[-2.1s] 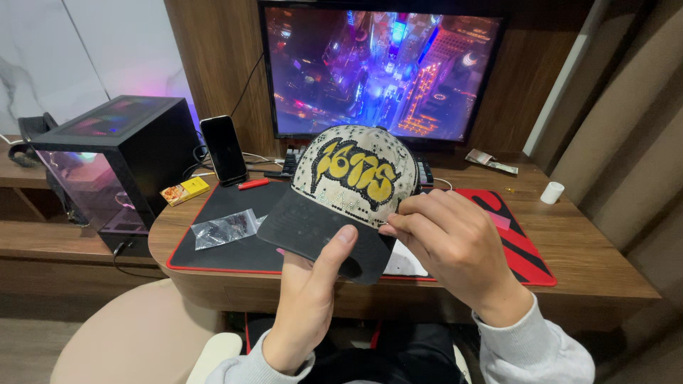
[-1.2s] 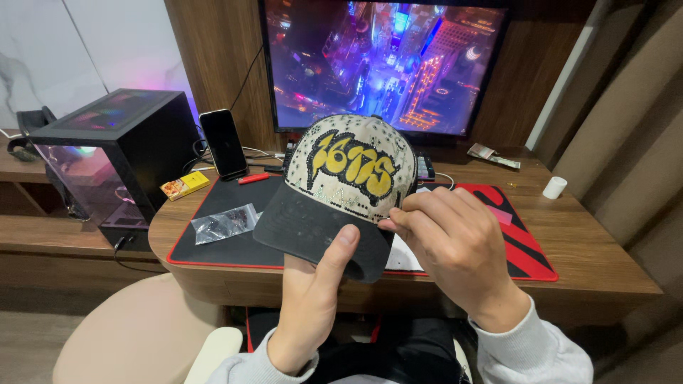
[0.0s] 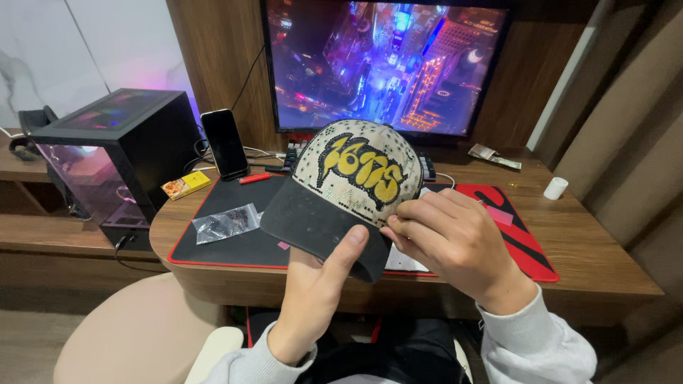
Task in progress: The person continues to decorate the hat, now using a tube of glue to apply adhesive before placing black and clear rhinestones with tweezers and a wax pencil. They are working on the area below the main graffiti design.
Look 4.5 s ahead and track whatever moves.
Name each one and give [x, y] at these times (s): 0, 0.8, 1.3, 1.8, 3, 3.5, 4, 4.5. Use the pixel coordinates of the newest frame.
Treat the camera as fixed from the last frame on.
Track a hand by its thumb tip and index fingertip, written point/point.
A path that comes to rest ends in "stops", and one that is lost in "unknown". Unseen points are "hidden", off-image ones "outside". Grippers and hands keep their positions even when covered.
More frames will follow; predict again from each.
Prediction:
baseball cap with yellow graffiti: [344, 197] [337, 187] [315, 176] [325, 182] [357, 176] [358, 178] [357, 184] [353, 183]
thin double-ended metal tool: hidden hidden hidden hidden [463, 158] [520, 198] [470, 202] [463, 207]
left hand: [360, 230]/[347, 186] [313, 197]/[319, 175] [289, 188]/[290, 169] [304, 180]/[313, 182] [344, 186]/[348, 173] [373, 247]/[362, 198] [389, 256]/[375, 199] [383, 257]/[360, 191]
right hand: [385, 227]/[401, 230] [397, 214]/[412, 214] [397, 234]/[400, 235] [395, 242]/[398, 239] [463, 160]/[449, 137] [481, 188]/[470, 160] [426, 204]/[425, 200] [420, 212]/[417, 207]

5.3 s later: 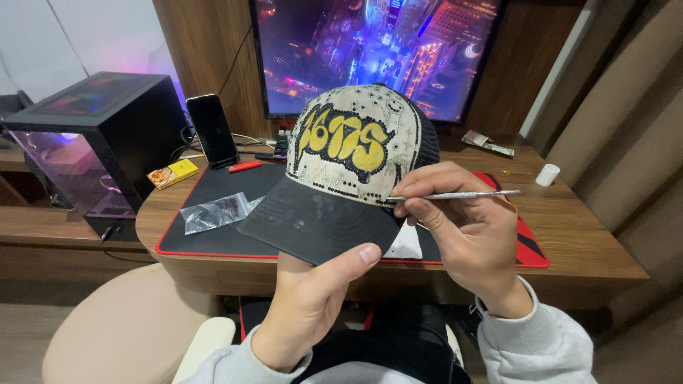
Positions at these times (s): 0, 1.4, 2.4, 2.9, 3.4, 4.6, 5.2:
left hand: [375, 250]/[349, 180] [377, 250]/[353, 181] [380, 256]/[356, 186] [381, 258]/[361, 191] [382, 258]/[363, 191] [374, 250]/[352, 181] [375, 255]/[355, 186]

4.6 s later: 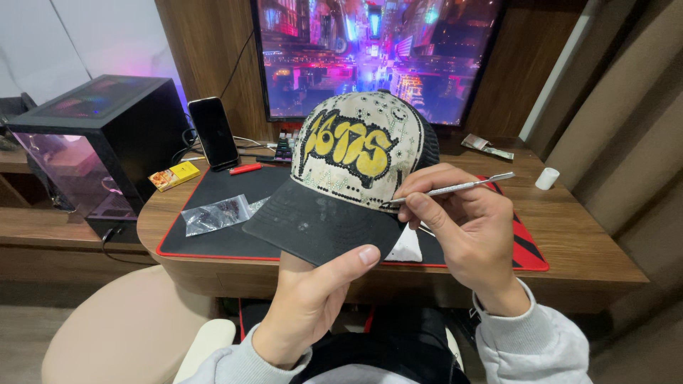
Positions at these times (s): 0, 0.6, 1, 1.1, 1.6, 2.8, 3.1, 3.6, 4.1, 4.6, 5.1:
baseball cap with yellow graffiti: [345, 176] [348, 180] [347, 181] [347, 180] [344, 174] [314, 158] [316, 159] [320, 163] [322, 165] [324, 165] [329, 165]
thin double-ended metal tool: [449, 189] [447, 189] [446, 191] [448, 190] [464, 174] [403, 201] [401, 199] [398, 198] [398, 200] [397, 199] [460, 146]
left hand: [375, 252]/[353, 183] [375, 257]/[356, 189] [377, 260]/[362, 194] [377, 260]/[361, 193] [357, 235]/[340, 181] [335, 203]/[313, 163] [337, 205]/[315, 166] [343, 205]/[321, 166] [344, 207]/[324, 167] [349, 209]/[325, 165] [361, 219]/[339, 174]
right hand: [414, 196]/[409, 198] [413, 200]/[406, 204] [414, 206]/[407, 210] [415, 206]/[409, 210] [438, 179]/[430, 181] [393, 207]/[387, 209] [391, 207]/[386, 208] [389, 202]/[386, 203] [391, 199]/[386, 205] [386, 198]/[383, 204] [447, 150]/[425, 156]

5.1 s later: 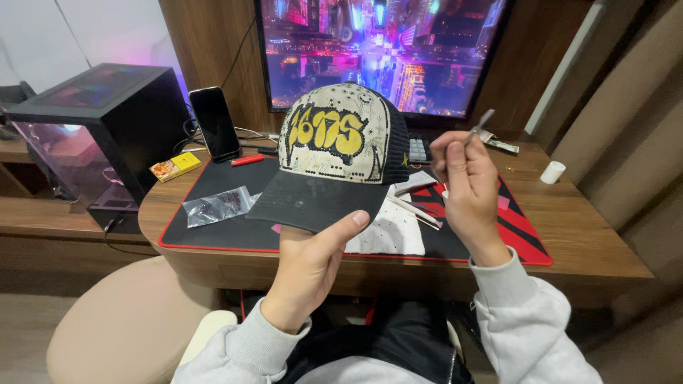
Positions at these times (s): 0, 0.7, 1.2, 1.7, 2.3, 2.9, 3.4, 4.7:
baseball cap with yellow graffiti: [333, 158] [335, 163] [336, 166] [338, 171] [336, 169] [340, 169] [317, 158] [344, 170]
thin double-ended metal tool: [467, 139] [457, 153] [409, 210] [396, 218] [404, 224] [434, 197] [468, 152] [450, 195]
left hand: [365, 214]/[343, 167] [368, 219]/[347, 175] [384, 232]/[360, 180] [393, 237]/[374, 191] [391, 237]/[372, 188] [389, 238]/[367, 189] [346, 196]/[322, 160] [382, 242]/[360, 183]
right hand: [455, 143]/[431, 149] [455, 151]/[429, 155] [385, 194]/[384, 190] [389, 200]/[390, 198] [385, 194]/[386, 194] [417, 187]/[421, 175] [484, 135]/[452, 126] [417, 193]/[418, 196]

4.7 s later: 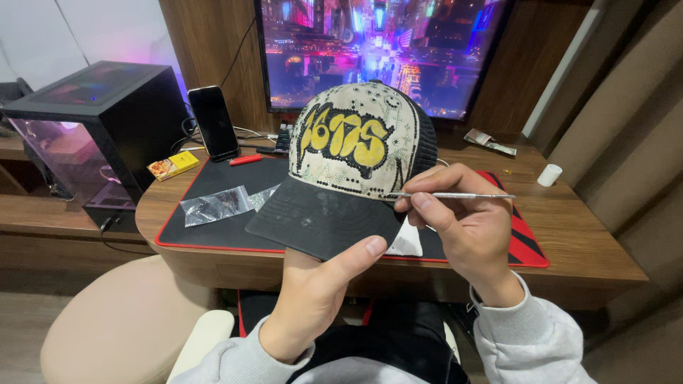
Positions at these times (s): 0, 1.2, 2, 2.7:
thin double-ended metal tool: [448, 195] [453, 190] [454, 217] [456, 235]
left hand: [381, 241]/[360, 183] [384, 246]/[369, 188] [399, 258]/[381, 195] [397, 251]/[377, 195]
right hand: [416, 193]/[417, 195] [422, 190]/[426, 195] [390, 204]/[398, 205] [402, 199]/[408, 208]

